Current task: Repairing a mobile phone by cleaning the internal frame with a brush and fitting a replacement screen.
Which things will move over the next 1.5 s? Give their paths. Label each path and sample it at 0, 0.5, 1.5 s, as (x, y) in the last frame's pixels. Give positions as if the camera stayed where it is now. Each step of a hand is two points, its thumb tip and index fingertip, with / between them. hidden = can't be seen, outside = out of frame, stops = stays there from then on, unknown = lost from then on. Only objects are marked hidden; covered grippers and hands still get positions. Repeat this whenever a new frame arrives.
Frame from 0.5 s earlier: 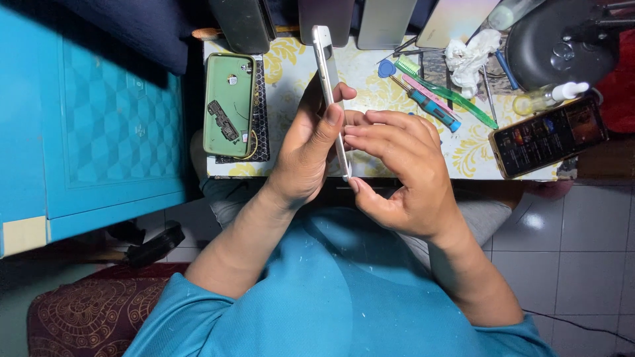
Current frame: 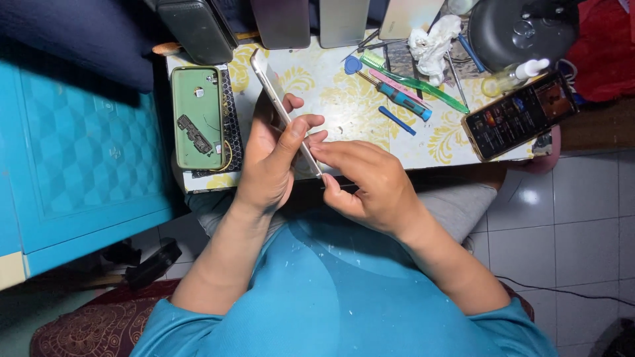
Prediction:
white smartphone with black screen: (287, 113) (292, 116) (290, 169)
left hand: (302, 124)/(288, 94) (316, 136)/(278, 89) (291, 158)/(306, 135)
right hand: (323, 173)/(313, 155) (323, 169)/(320, 146) (346, 71)/(365, 60)

